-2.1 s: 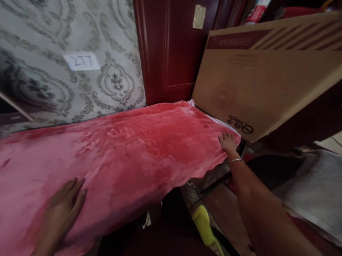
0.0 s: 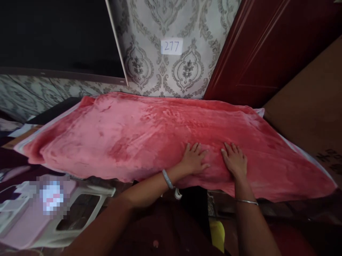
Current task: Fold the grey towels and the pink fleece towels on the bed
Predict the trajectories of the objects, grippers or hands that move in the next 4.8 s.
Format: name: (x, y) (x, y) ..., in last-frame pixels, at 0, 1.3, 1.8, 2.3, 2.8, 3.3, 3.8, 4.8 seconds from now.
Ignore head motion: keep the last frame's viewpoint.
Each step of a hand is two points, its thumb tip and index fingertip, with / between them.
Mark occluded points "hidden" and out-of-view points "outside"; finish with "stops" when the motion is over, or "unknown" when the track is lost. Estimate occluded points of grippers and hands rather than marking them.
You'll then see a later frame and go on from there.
left hand: (209, 165)/(206, 150) (209, 144)/(209, 135) (153, 127)/(152, 122) (127, 125)/(123, 118) (201, 133)/(202, 127) (150, 117)/(146, 111) (123, 114)/(118, 112) (132, 107)/(132, 105)
right hand: (223, 149)/(224, 143) (213, 142)/(215, 136) (213, 142)/(215, 136) (216, 136)/(217, 133) (207, 135)/(208, 128) (208, 135)/(209, 129) stops

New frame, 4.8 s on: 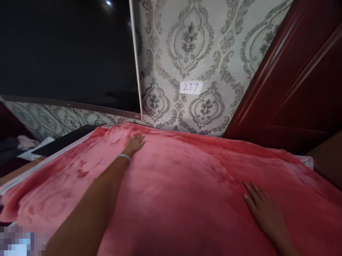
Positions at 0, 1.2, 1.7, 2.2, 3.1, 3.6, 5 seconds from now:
left hand: (144, 141)/(145, 137) (92, 179)/(93, 168) (88, 198)/(93, 182) (119, 246)/(127, 210) (124, 214)/(134, 193) (98, 192)/(99, 179) (183, 184)/(183, 170)

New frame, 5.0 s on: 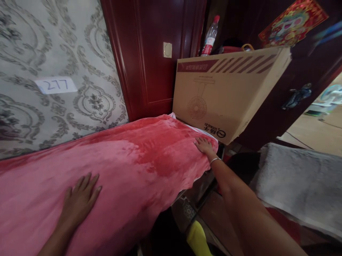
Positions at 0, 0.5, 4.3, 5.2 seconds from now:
left hand: (96, 187)/(97, 177) (96, 189)/(95, 178) outside outside
right hand: (194, 142)/(195, 139) (184, 140)/(184, 136) unknown

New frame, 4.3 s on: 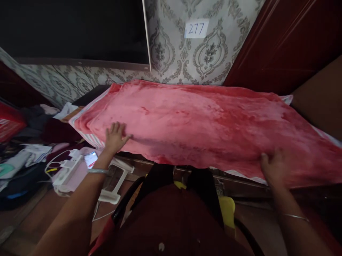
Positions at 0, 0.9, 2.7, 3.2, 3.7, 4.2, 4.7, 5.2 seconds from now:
left hand: (135, 136)/(131, 129) (136, 128)/(135, 125) (106, 112)/(108, 110) (108, 111)/(109, 110) (108, 110)/(108, 108) (105, 108)/(103, 106) (105, 109)/(104, 107) (104, 111)/(105, 108)

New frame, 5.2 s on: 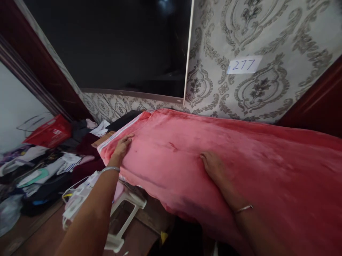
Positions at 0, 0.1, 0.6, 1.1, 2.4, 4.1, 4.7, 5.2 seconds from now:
pink fleece towel: (232, 172) (232, 172) (228, 169) (231, 171) outside outside (240, 166) (217, 159)
left hand: (132, 141)/(133, 136) (132, 142)/(134, 137) (131, 143)/(134, 138) (129, 140)/(130, 138) (124, 132)/(125, 130) (115, 60)/(114, 70) (143, 94)/(143, 97) (154, 116)/(154, 114)
right hand: (202, 155)/(199, 157) (200, 157)/(198, 158) (201, 158)/(198, 161) (204, 157)/(200, 158) (233, 161)/(227, 162) outside (237, 103)/(237, 103) (214, 121)/(215, 123)

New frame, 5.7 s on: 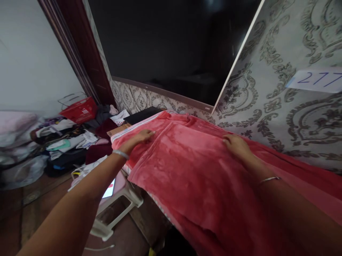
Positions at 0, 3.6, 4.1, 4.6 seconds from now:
pink fleece towel: (235, 192) (258, 193) (265, 202) (240, 206)

